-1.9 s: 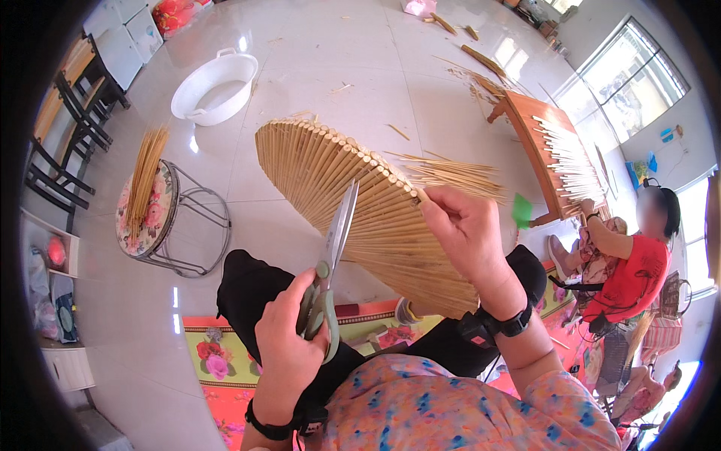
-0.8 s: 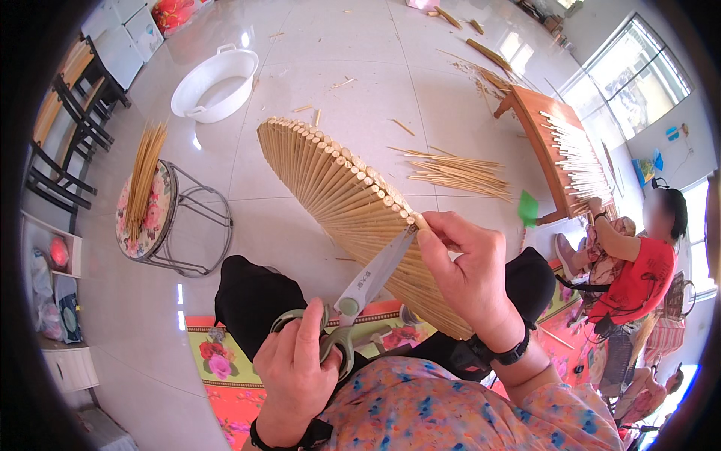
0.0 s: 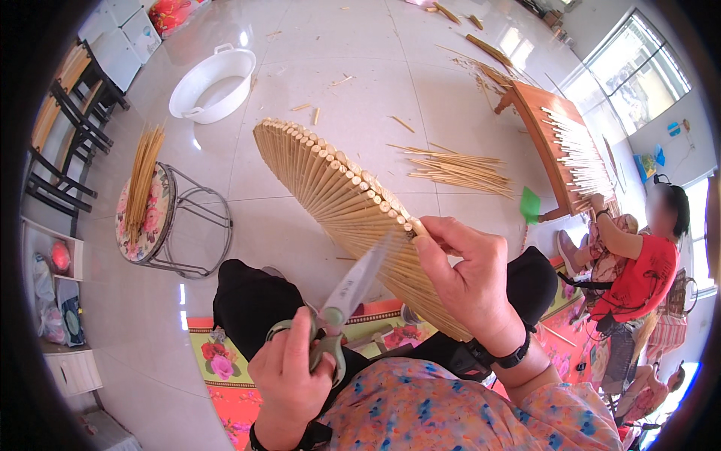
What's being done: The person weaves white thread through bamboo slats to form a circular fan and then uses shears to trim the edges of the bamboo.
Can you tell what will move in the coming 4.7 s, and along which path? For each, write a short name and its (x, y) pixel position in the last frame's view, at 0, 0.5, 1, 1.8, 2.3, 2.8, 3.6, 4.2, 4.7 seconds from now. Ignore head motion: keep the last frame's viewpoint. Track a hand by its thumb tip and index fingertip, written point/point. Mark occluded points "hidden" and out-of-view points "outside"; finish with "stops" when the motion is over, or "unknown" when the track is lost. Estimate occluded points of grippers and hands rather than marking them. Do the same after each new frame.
round bamboo slat fan: (360, 225) (361, 225) (359, 225) (366, 224) (347, 221) (339, 219) (335, 221) (331, 223) (357, 229)
green-handled shears: (332, 317) (334, 318) (340, 316) (312, 327) (316, 331) (311, 337) (301, 338) (297, 345) (306, 329)
left hand: (315, 348)/(305, 308) (311, 353)/(302, 311) (312, 346)/(309, 307) (308, 347)/(288, 311) (291, 362)/(288, 323) (291, 375)/(287, 328) (286, 369)/(277, 330) (280, 382)/(275, 343) (297, 358)/(288, 319)
right hand: (419, 240)/(419, 227) (418, 238)/(419, 227) (417, 240)/(418, 227) (424, 231)/(424, 219) (408, 253)/(410, 239) (402, 260)/(405, 245) unknown

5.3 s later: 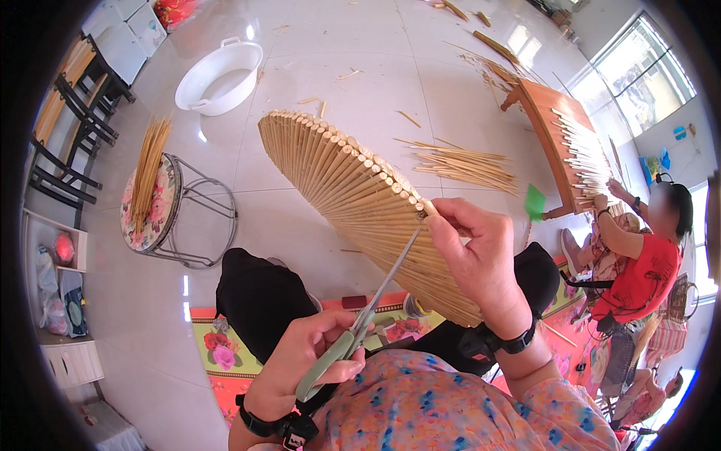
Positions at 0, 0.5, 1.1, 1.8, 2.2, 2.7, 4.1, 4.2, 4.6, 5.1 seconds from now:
round bamboo slat fan: (367, 214) (365, 214) (361, 218) (344, 218) (326, 222) (323, 226) stops
green-handled shears: (363, 321) (359, 319) (359, 325) (344, 349) (326, 361) (326, 364) (327, 360) (327, 360) (330, 360) (329, 354)
left hand: (361, 369)/(367, 329) (358, 365)/(364, 328) (354, 373)/(358, 336) (346, 395)/(347, 362) (318, 415)/(323, 386) (327, 410)/(315, 375) (328, 405)/(315, 368) (330, 408)/(318, 371) (333, 406)/(317, 370) (332, 400)/(322, 370)
right hand: (430, 220)/(429, 210) (427, 223)/(427, 211) (429, 231)/(427, 218) (416, 248)/(418, 233) (397, 276)/(400, 251) (395, 281)/(399, 259) (395, 283)/(398, 258) (395, 285)/(397, 258) (394, 286)/(397, 257) (391, 273)/(392, 252)

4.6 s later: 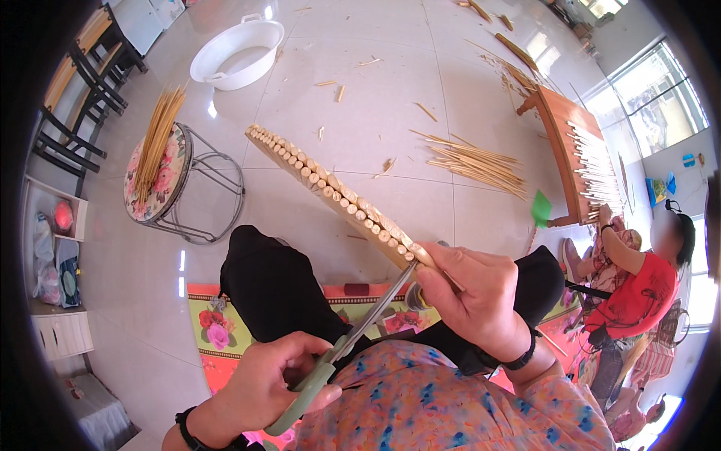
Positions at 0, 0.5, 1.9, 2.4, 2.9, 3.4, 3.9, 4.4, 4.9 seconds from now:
round bamboo slat fan: (348, 207) (347, 205) (380, 208) (374, 202) (365, 194) (362, 197) stops
green-handled shears: (342, 346) (342, 340) (340, 303) (335, 298) (318, 315) (310, 322) (305, 321) (302, 321) (308, 316)
left hand: (343, 395)/(327, 356) (343, 389)/(332, 356) (329, 331)/(322, 296) (305, 320)/(304, 289) (288, 348)/(286, 309) (274, 356)/(277, 316) (273, 360)/(273, 314) (268, 354)/(272, 308) (276, 348)/(278, 309)
right hand: (418, 274)/(424, 245) (416, 261)/(419, 239) (440, 230)/(442, 213) (431, 238)/(436, 219) (414, 252)/(423, 229) (409, 260)/(420, 241) unknown

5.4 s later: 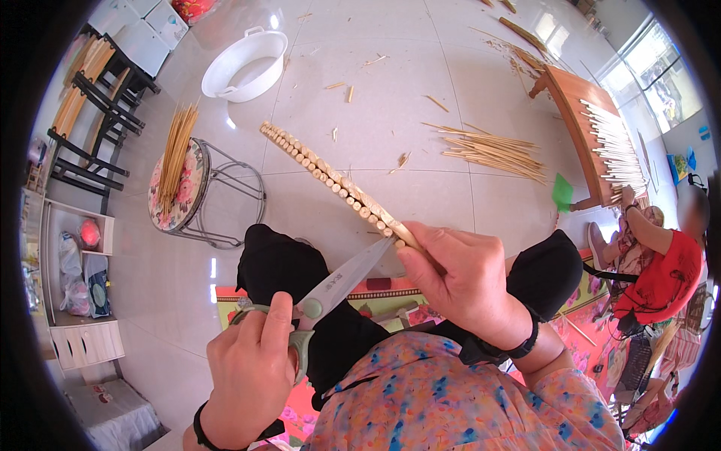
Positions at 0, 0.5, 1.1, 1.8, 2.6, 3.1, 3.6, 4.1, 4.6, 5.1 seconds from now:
round bamboo slat fan: (350, 195) (349, 195) (355, 192) (356, 190) (355, 187) (356, 184) (362, 184) (357, 181) (358, 184) (363, 184)
green-handled shears: (312, 308) (319, 310) (317, 309) (333, 304) (335, 301) (334, 299) (339, 289) (331, 293) (333, 296) (284, 312)
left hand: (284, 334)/(285, 298) (306, 335)/(302, 307) (300, 332)/(294, 299) (310, 329)/(306, 297) (327, 327)/(317, 299) (319, 324)/(310, 292) (324, 311)/(313, 281) (311, 323)/(305, 285) (313, 318)/(309, 293) (296, 321)/(279, 293)
right hand: (400, 255)/(410, 235) (402, 252)/(411, 231) (412, 238)/(418, 218) (409, 237)/(415, 217) (402, 234)/(410, 214) (401, 233)/(410, 215) (409, 225)/(416, 209) (405, 228)/(411, 210) (404, 237)/(412, 216) (412, 226)/(418, 206)

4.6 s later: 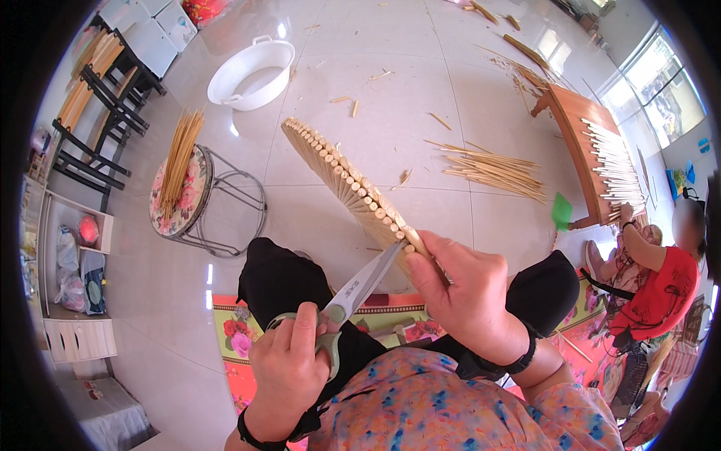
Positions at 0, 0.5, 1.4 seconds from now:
round bamboo slat fan: (364, 205) (369, 205) (392, 215)
green-handled shears: (335, 313) (285, 327) (309, 302)
left hand: (313, 333)/(311, 310) (297, 336)/(281, 308) (345, 342)/(328, 287)
right hand: (407, 259)/(417, 239) (416, 248)/(422, 229) (447, 214)/(450, 200)

